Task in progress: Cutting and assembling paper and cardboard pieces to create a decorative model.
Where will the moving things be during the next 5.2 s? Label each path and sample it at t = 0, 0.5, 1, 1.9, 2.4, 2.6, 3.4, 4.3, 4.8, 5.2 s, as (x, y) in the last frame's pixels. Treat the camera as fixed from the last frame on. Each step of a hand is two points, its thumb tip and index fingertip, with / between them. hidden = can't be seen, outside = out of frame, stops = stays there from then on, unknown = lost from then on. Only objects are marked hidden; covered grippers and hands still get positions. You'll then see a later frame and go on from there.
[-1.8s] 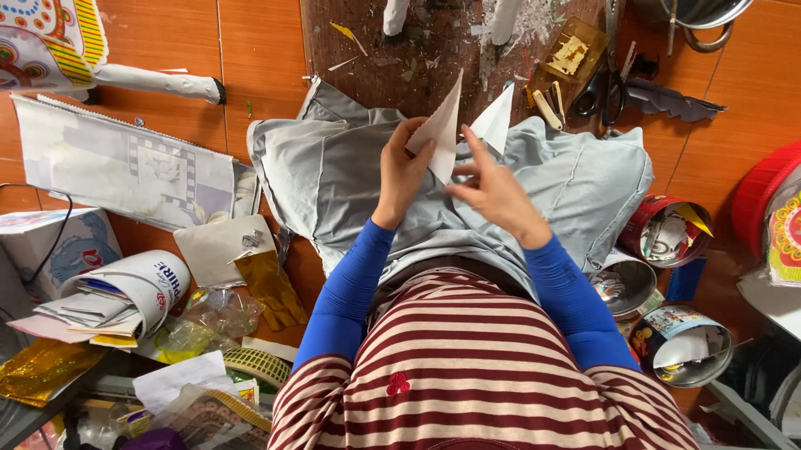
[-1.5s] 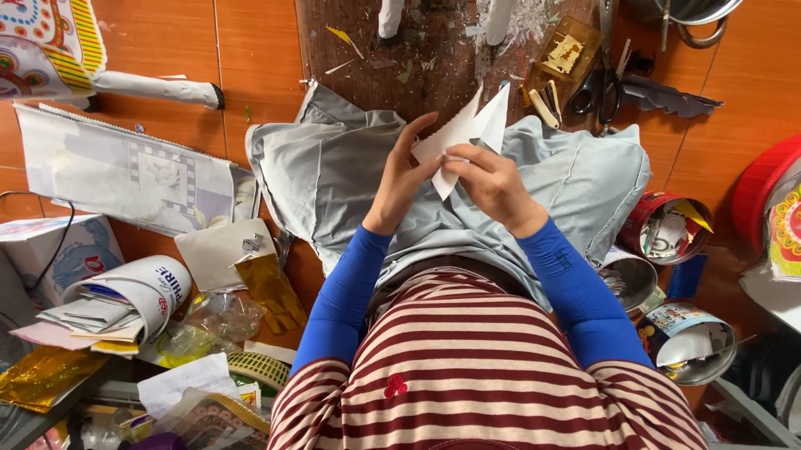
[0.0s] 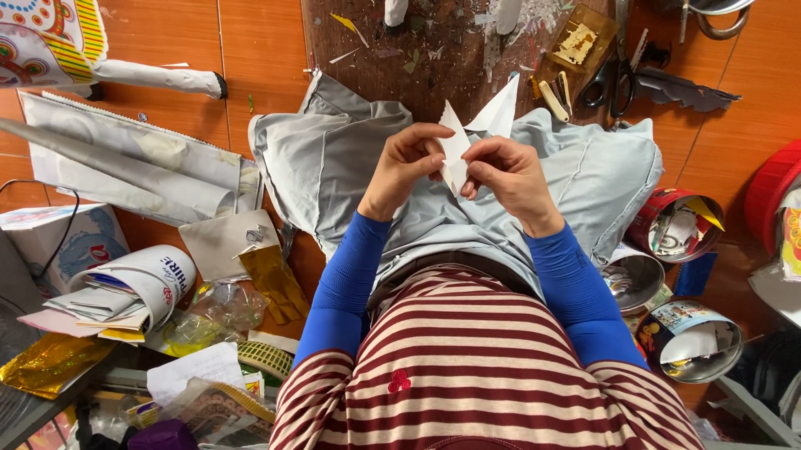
white folded paper piece: (453, 149) (456, 134) (457, 127) (459, 109) (454, 112) (462, 113) (496, 127) (485, 147) (454, 79) (434, 76)
cream stapler: (554, 99) (554, 99) (554, 99) (554, 99) (555, 87) (518, 115) (482, 145) (532, 116) (557, 98) (510, 113)
left hand: (444, 159)/(450, 135) (451, 163)/(450, 106) (448, 153)/(446, 99) (433, 142)/(443, 143) (432, 146)/(437, 138) (436, 143)/(441, 135) (450, 160)/(464, 126) (463, 180)/(463, 139) (438, 91)/(438, 68) (468, 132)/(468, 119)
right hand: (473, 165)/(467, 155) (460, 169)/(458, 168) (455, 164)/(452, 161) (521, 100)/(512, 88) (552, 95)/(570, 77) (522, 122)/(522, 110) (466, 154)/(464, 143) (492, 127)/(514, 98) (536, 96)/(549, 81) (493, 120)/(505, 105)

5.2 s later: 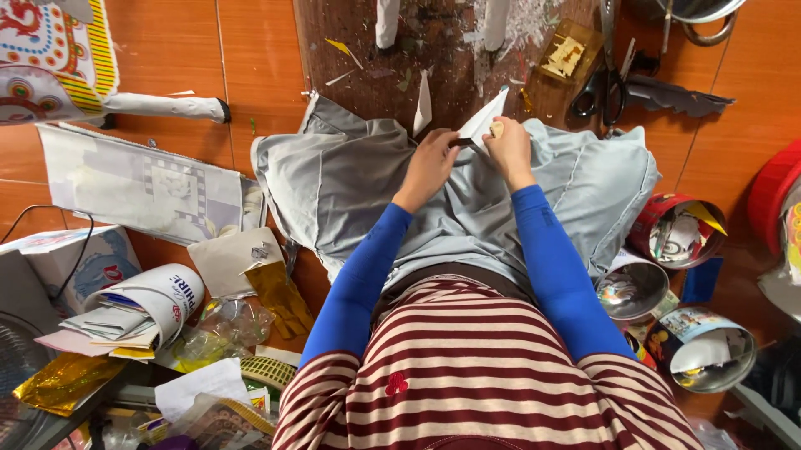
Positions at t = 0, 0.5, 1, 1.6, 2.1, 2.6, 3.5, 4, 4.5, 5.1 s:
white folded paper piece: (483, 121) (437, 161) (449, 181) (446, 195) (443, 181) (440, 195) (440, 157) (457, 153) (461, 144) (453, 168)
cream stapler: (497, 129) (479, 166) (478, 141) (485, 139) (512, 127) (457, 167) (495, 159) (482, 182) (484, 187) (489, 189)
left hand: (458, 148)/(458, 136) (431, 139)/(445, 137) (453, 163)/(454, 151) (454, 168)/(459, 165) (444, 179)/(446, 181) (445, 172)/(443, 171) (435, 167)/(436, 131) (439, 165)/(451, 150) (436, 152)/(441, 146) (449, 167)/(451, 150)
right hand: (484, 134)/(495, 119) (461, 175)/(456, 156) (451, 145)/(461, 132) (457, 150)/(462, 129) (494, 116)/(502, 100) (463, 167)/(447, 148) (476, 159)/(469, 123) (473, 147)/(467, 147) (489, 142)/(485, 136) (464, 165)/(466, 161)

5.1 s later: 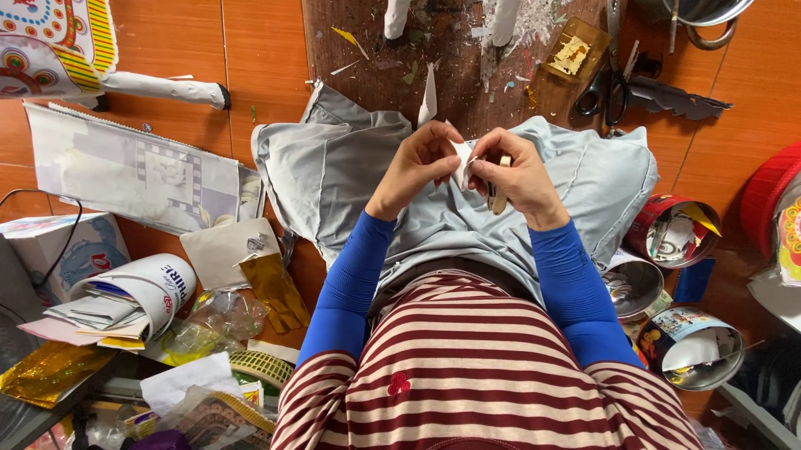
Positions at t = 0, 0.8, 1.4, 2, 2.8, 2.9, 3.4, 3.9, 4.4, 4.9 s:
white folded paper piece: (464, 162) (459, 162) (465, 148) (461, 159) (468, 159) (467, 160) (458, 128) (473, 118) (473, 117) (477, 132)
cream stapler: (498, 186) (500, 182) (496, 191) (489, 196) (501, 194) (502, 195) (489, 164) (491, 159) (494, 159) (503, 167)
left hand: (458, 162)/(460, 145) (432, 167)/(453, 139) (440, 147)/(453, 144) (446, 160)/(455, 154) (450, 152)/(449, 148) (451, 152)/(449, 150) (461, 155)/(456, 145) (450, 148)/(453, 115) (449, 150)/(461, 153) (450, 158)/(457, 159)
right hand: (474, 161)/(476, 157) (483, 153)/(489, 150) (488, 146)/(486, 141) (473, 167)/(469, 164) (492, 178)/(491, 174) (490, 177)/(490, 175) (462, 167)/(463, 163) (460, 159)/(468, 150) (466, 154)/(480, 124) (481, 134)/(491, 101)

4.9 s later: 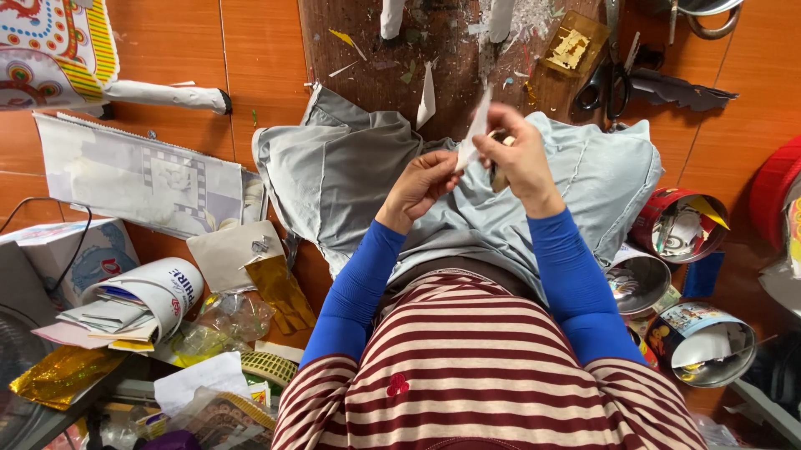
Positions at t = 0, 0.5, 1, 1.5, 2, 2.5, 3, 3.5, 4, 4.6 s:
white folded paper piece: (427, 98) (427, 98) (427, 98) (427, 98) (427, 98) (427, 98) (438, 92) (442, 100) (452, 96) (452, 96)
white folded paper piece: (474, 131) (461, 132) (476, 138) (475, 144) (440, 123) (414, 94) (420, 98) (423, 100) (425, 100) (437, 92)
cream stapler: (501, 166) (505, 131) (468, 163) (464, 161) (502, 84) (512, 74) stops
left hand: (449, 157)/(456, 158) (440, 158)/(446, 158) (444, 159)/(445, 151) (445, 173)/(452, 147) (433, 151)/(438, 143) (416, 115)/(414, 114) (421, 122)/(414, 113) (420, 124)/(415, 112) (418, 125)/(411, 107) (429, 119)/(425, 120)
right hand: (477, 133)/(486, 100) (513, 112)/(505, 104) (456, 171)/(454, 159) (456, 163)/(455, 162) (492, 106)/(503, 81) (440, 121)/(438, 101) (434, 111)/(435, 112) (449, 120)/(446, 105) (553, 118)/(552, 110) (536, 126)/(539, 118)

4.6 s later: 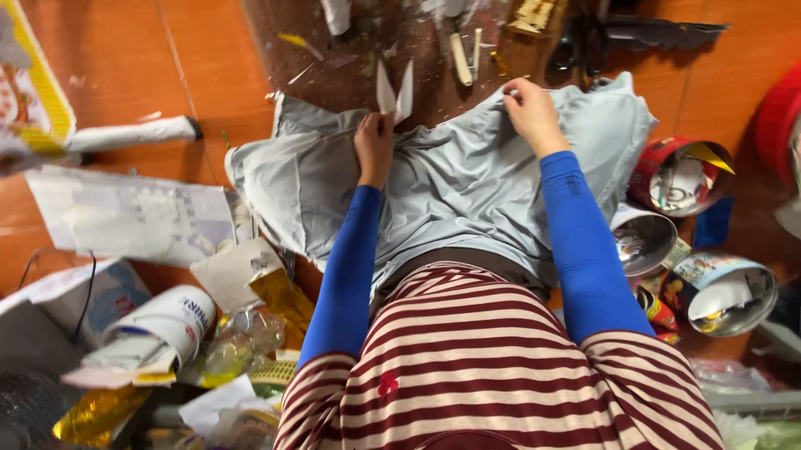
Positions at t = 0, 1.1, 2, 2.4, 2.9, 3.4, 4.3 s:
white folded paper piece: (386, 91) (386, 91) (386, 91) (386, 91) (386, 91) (386, 91) (399, 77)
left hand: (391, 116)/(387, 117) (740, 409)/(708, 434) (530, 125)/(530, 125) (571, 281)/(582, 280) (602, 243)/(615, 242) (593, 249)/(613, 245) (412, 94)/(410, 82)
right hand: (505, 97)/(507, 88) (492, 78)/(490, 76) unknown

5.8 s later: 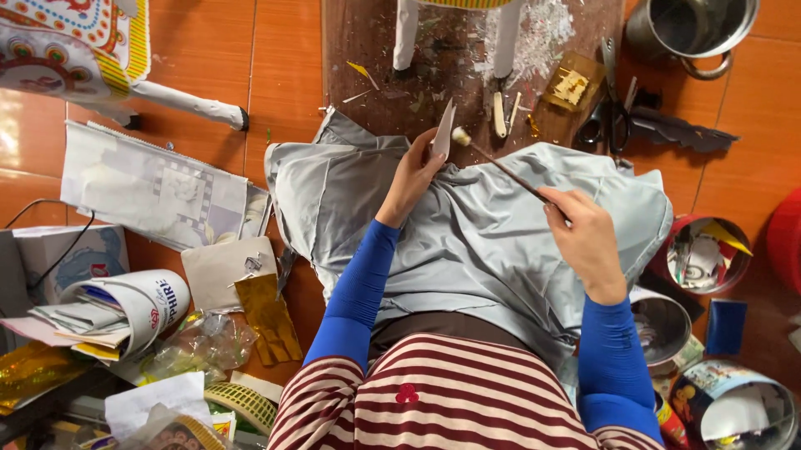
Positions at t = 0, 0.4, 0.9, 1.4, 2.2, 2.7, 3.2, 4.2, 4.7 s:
white folded paper piece: (443, 132) (455, 142) (430, 122) (428, 116) (427, 125) (465, 152) (461, 163) (486, 162) (488, 166)
long wooden glue brush: (511, 174) (513, 173) (709, 28) (702, 44) stops
small gold foil strip: (532, 125) (532, 125) (532, 125) (532, 125) (518, 125) (492, 166) stops
left hand: (442, 156)/(441, 134) (446, 162)/(447, 141) (425, 137)/(434, 126) (424, 134)/(430, 123) (445, 145)/(443, 134) (488, 172)/(480, 170) (481, 183)/(472, 177) (480, 174)/(484, 175) (477, 181)/(482, 177)
right hand: (547, 207)/(542, 190) (547, 189)/(538, 179) (689, 75)/(683, 64) (560, 72)/(565, 74) (521, 121)/(526, 115) (501, 159)/(518, 130) (493, 171)/(491, 168) (487, 168)/(493, 170) (488, 171)/(509, 129)

